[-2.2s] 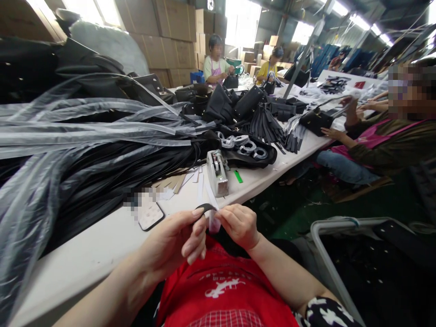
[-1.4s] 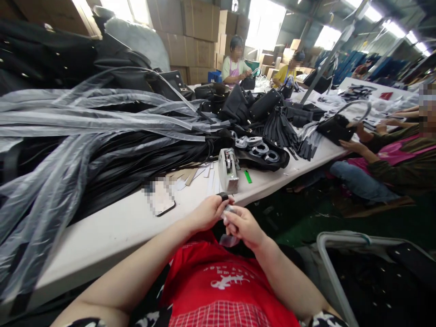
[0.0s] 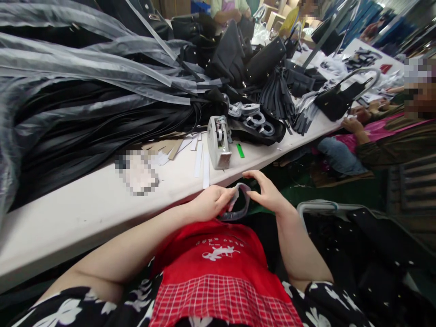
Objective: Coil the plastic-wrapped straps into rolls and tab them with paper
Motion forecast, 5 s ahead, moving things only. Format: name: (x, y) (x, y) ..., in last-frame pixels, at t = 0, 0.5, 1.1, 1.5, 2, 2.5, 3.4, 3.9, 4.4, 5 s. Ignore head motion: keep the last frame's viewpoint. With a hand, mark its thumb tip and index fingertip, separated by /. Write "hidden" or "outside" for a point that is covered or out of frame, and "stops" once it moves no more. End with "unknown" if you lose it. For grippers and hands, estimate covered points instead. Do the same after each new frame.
plastic-wrapped black strap: (238, 200) (238, 181) (234, 177) (236, 182) (223, 169) (230, 174) (217, 187) (223, 204) (222, 189) (216, 204)
left hand: (239, 190)/(232, 212) (236, 183)/(224, 182) (230, 152)/(238, 172) (231, 183)/(220, 183) (213, 151)/(223, 177) (235, 180)/(224, 177) (209, 167)/(218, 181) (226, 184)/(231, 185) (205, 177)/(218, 182) (207, 189)/(214, 184)
right hand: (243, 191)/(241, 180) (255, 183)/(249, 196) (230, 185)/(223, 188) (249, 198)/(238, 206) (234, 191)/(232, 184) (240, 176)/(240, 188) (222, 191)/(215, 185) (225, 208)/(223, 201) (227, 192)/(223, 187) (217, 200)/(214, 200)

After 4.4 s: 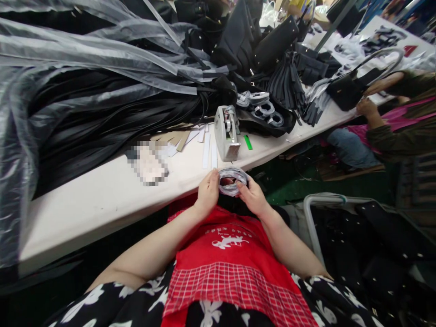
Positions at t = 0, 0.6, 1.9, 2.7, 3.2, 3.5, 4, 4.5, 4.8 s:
plastic-wrapped black strap: (232, 181) (226, 195) (213, 224) (214, 220) (221, 227) (224, 227) (225, 228) (225, 229) (217, 207)
white paper strip: (214, 152) (214, 152) (219, 208) (217, 218) (224, 206) (230, 205) (229, 205) (229, 211) (222, 202)
left hand: (216, 168)/(227, 174) (218, 180)/(223, 176) (213, 205)/(220, 210) (216, 203)/(222, 208) (225, 210)/(223, 219) (227, 214)/(228, 220) (228, 211)/(224, 213) (230, 221)/(228, 211) (223, 202)/(225, 196)
right hand: (237, 183)/(233, 178) (228, 191)/(224, 192) (240, 204)/(243, 201) (224, 225)/(221, 226) (223, 198)/(228, 202) (223, 202)/(224, 208) (230, 208)/(227, 210) (226, 215)/(229, 214) (230, 214)/(218, 200)

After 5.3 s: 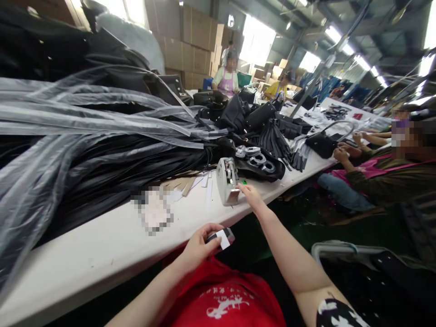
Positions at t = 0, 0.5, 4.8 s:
plastic-wrapped black strap: (222, 238) (219, 232) (240, 149)
white paper strip: (223, 240) (220, 234) (242, 147)
left hand: (225, 237)/(224, 232) (223, 231)/(222, 225) (214, 281)/(203, 305)
right hand: (238, 184)/(236, 188) (239, 202)/(240, 208) (353, 215)/(332, 210)

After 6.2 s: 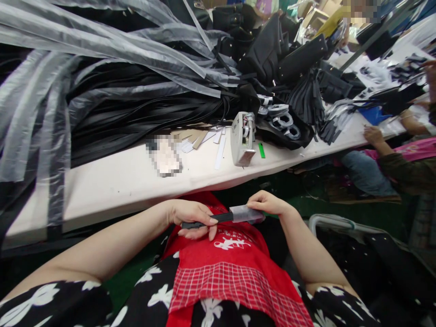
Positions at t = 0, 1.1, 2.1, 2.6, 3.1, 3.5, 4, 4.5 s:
plastic-wrapped black strap: (232, 215) (231, 190) (242, 191) (254, 209) (257, 199) stops
green lighter: (262, 151) (262, 151) (263, 158) (277, 200) (270, 202) stops
left hand: (218, 223)/(211, 243) (224, 191)/(228, 199) (248, 184)/(235, 194) (254, 193)/(242, 201) (256, 191)/(249, 198) (258, 191)/(250, 199) (256, 192)/(247, 200) (254, 189)/(245, 198)
right hand: (247, 206)/(251, 213) (242, 187)/(243, 197) (258, 160)/(258, 158) (270, 201)/(260, 197) (272, 190)/(261, 209) (275, 190)/(261, 209) (268, 191)/(259, 210) (271, 189)/(261, 209)

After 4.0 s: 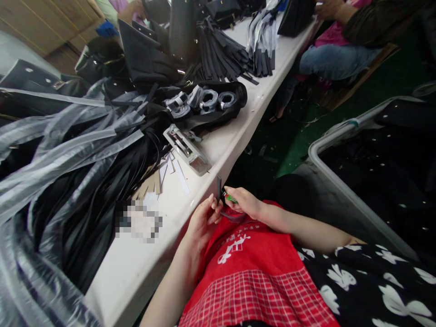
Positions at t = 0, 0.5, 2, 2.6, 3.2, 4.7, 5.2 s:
plastic-wrapped black strap: (222, 202) (220, 202) (201, 205) (217, 189) (220, 189) (175, 199) (200, 190)
green lighter: (231, 198) (231, 198) (203, 136) stops
left hand: (215, 196)/(214, 209) (212, 196)/(212, 208) (172, 198)/(179, 222) (203, 207)/(211, 214) (209, 201)/(210, 209) (147, 186)/(172, 177) unknown
right hand: (225, 187)/(232, 207) (224, 183)/(232, 206) (220, 198)/(211, 199) (235, 168)/(224, 165) (230, 181)/(218, 170) (184, 230)/(180, 224) (208, 203)/(191, 180)

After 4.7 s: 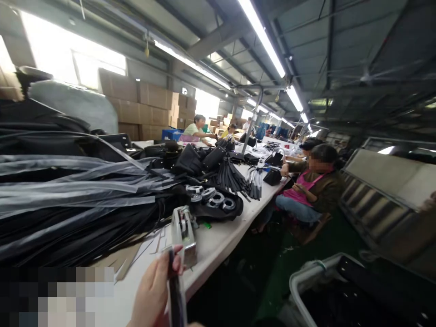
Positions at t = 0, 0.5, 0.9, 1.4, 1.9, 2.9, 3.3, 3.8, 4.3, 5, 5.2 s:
plastic-wrapped black strap: (176, 286) (205, 283) (211, 284) (202, 271) (209, 276) (196, 276) (185, 302) (185, 273) (194, 294) (197, 280) (197, 317)
right hand: outside (206, 303)/(200, 267) (219, 295)/(217, 305) (199, 285)/(195, 287) unknown

